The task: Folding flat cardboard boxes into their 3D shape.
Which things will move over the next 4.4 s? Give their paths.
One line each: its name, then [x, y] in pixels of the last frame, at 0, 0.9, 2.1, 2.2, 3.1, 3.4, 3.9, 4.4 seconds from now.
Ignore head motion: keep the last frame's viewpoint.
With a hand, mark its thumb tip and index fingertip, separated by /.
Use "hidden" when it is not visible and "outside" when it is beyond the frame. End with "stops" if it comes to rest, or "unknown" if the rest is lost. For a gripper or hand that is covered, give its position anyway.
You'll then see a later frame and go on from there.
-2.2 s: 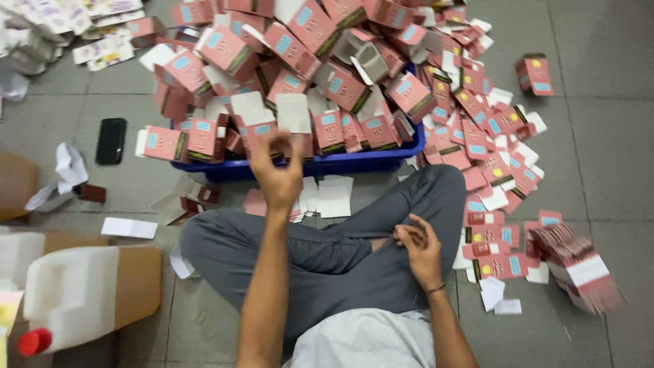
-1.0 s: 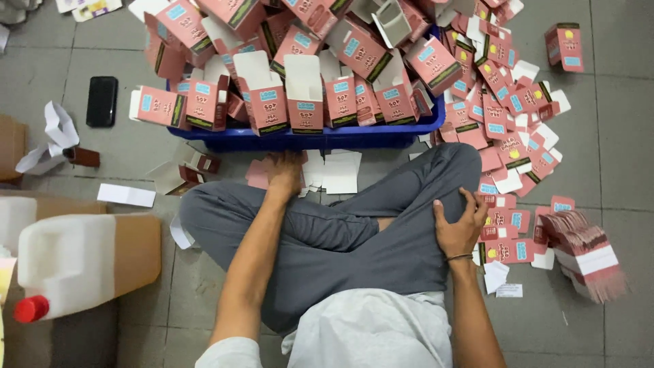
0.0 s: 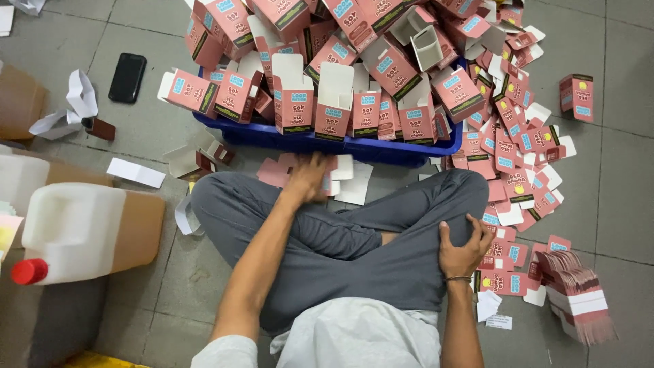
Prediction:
pink cardboard box: [319, 176] [379, 214] [384, 215] [365, 209] [385, 246] [383, 259] [378, 263] [371, 261]
left hand: [314, 193]/[326, 162] [380, 266]/[369, 179] [384, 237]/[387, 207] [371, 232]/[368, 196] [373, 238]/[378, 216] [373, 234]/[363, 223] [369, 244]/[377, 224] [372, 229]/[371, 224]
right hand: [441, 225]/[467, 215] [368, 267]/[381, 197] [409, 196]/[372, 195] [414, 207]/[364, 201] [371, 252]/[394, 225] [373, 254]/[406, 230] [375, 252]/[400, 236] [372, 250]/[391, 239]

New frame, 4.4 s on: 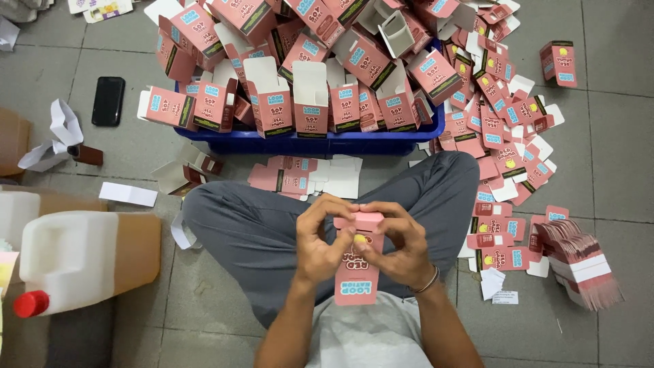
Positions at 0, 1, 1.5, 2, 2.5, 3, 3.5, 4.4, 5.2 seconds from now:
pink cardboard box: [358, 258] [357, 255] [356, 254] [367, 260] [366, 259] [385, 247] [402, 217] [457, 213] [453, 217]
left hand: [356, 225]/[355, 221] [357, 224]/[363, 218] [359, 222]/[362, 219] [365, 230]/[364, 215] [362, 226]/[361, 221] [363, 273]/[363, 207] [380, 238]/[379, 210] [336, 202]/[350, 171] [338, 197]/[331, 162]
right hand: [360, 245]/[378, 232] [351, 252]/[371, 218] [349, 250]/[364, 214] [363, 247]/[384, 220] [365, 234]/[383, 224] [381, 214]/[379, 193] [399, 254]/[418, 206] [435, 214]/[468, 204] [356, 226]/[362, 215]

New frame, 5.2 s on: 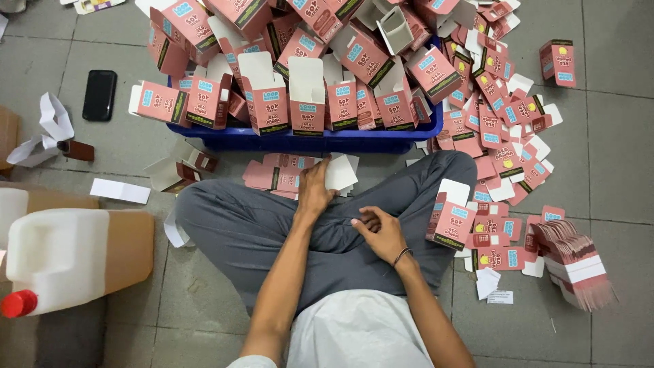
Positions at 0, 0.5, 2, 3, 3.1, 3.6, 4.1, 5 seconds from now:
pink cardboard box: [451, 216] [451, 216] [451, 216] [451, 216] [451, 216] [451, 216] [451, 216] [387, 222]
white cardboard insert: [340, 174] [347, 177] [365, 217] [382, 215] [385, 214] [374, 220] [354, 232] [423, 212]
left hand: [336, 193]/[330, 158] [350, 198]/[337, 160] [351, 205]/[353, 201] [354, 220]/[353, 228] [358, 219]/[352, 222] [362, 243]/[347, 192] [335, 245]/[327, 210] [358, 234]/[338, 170]
right hand: [354, 223]/[361, 212] [360, 214]/[366, 206] [375, 210]/[379, 189] [375, 225]/[386, 233] [374, 224]/[383, 232] [373, 253]/[409, 190] [470, 220]/[504, 223] [368, 256]/[400, 221]

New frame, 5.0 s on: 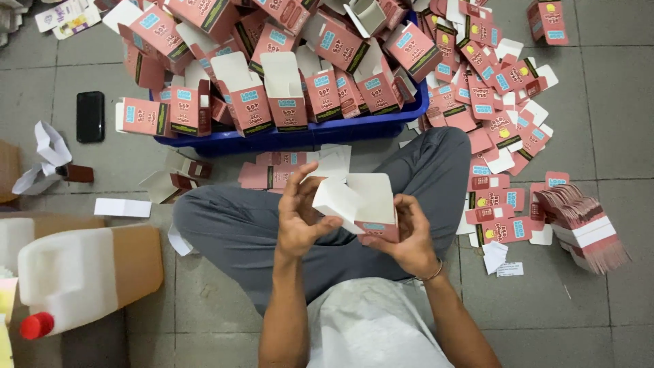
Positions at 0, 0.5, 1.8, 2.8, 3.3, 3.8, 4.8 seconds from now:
pink cardboard box: [374, 210] [360, 214] [373, 212] [390, 245] [389, 249] [372, 225] [292, 119]
white cardboard insert: [336, 202] [351, 210] [380, 217] [394, 261] [390, 266] [373, 229] hidden
left hand: [342, 225]/[316, 163] [359, 236]/[346, 189] [384, 249]/[375, 221] [390, 263]/[393, 250] [381, 291]/[345, 261] [366, 249]/[343, 203] [297, 138]/[280, 117]
right hand: [361, 245]/[390, 206] [346, 247]/[377, 210] [360, 256]/[387, 203] [386, 256]/[410, 233] [398, 262]/[410, 239] [366, 257]/[412, 192] [419, 194]/[414, 184]

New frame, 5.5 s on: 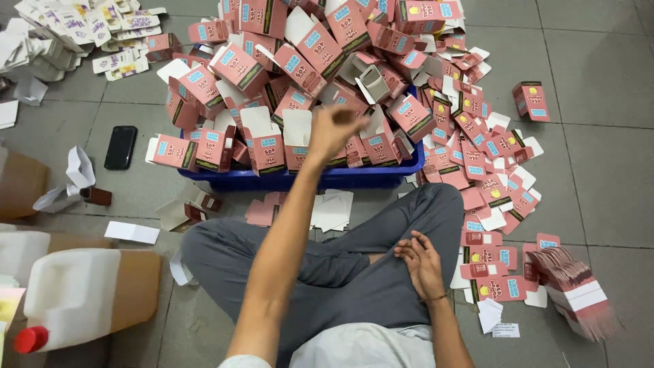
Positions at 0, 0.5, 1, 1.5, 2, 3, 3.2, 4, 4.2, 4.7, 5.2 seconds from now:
pink cardboard box: [265, 213] [265, 213] [265, 213] [265, 213] [281, 211] [340, 247] [337, 245] [358, 235] [360, 235] [345, 250] [335, 250]
left hand: [368, 119]/[359, 112] [352, 235]/[344, 228] [347, 244]/[339, 240] [290, 222]/[296, 198] [300, 232]/[297, 192] [331, 257]/[338, 219] [330, 257]/[331, 219] [340, 243]/[346, 230] [350, 277]/[339, 222] [348, 267]/[346, 243] [347, 272]/[334, 235]
right hand: [414, 241]/[413, 233] [412, 237]/[410, 229] [484, 241]/[490, 237] [431, 242]/[439, 241] [432, 243]/[441, 242] [351, 287]/[362, 223] [329, 281]/[350, 224] [383, 232]/[360, 227] [383, 223]/[358, 225] [379, 235]/[359, 246] [345, 274]/[363, 226]

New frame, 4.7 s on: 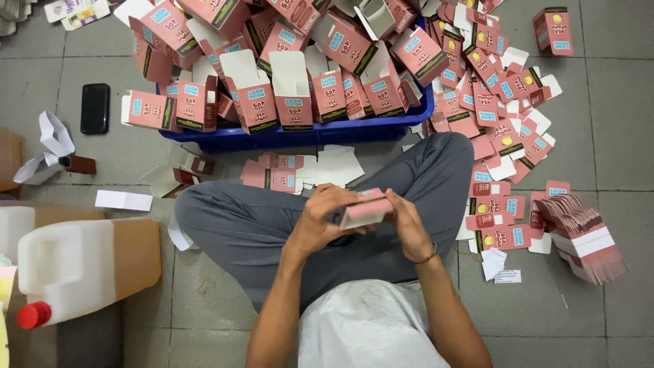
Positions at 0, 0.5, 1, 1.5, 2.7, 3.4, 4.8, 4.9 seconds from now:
pink cardboard box: [365, 209] [358, 209] [362, 217] [364, 234] [359, 244] [357, 240] [361, 239] [362, 240]
left hand: [364, 226]/[362, 201] [364, 230]/[349, 193] [359, 225]/[341, 189] [352, 218]/[351, 202] [354, 210]/[354, 202] [351, 202]/[354, 200] [354, 210]/[358, 203] [355, 213]/[359, 207]
right hand: [394, 191]/[373, 203] [361, 233]/[380, 183] [363, 236]/[375, 196] [362, 239]/[374, 202] [359, 240]/[371, 223] [354, 242]/[369, 201] [358, 235]/[375, 210] [360, 236]/[376, 211]

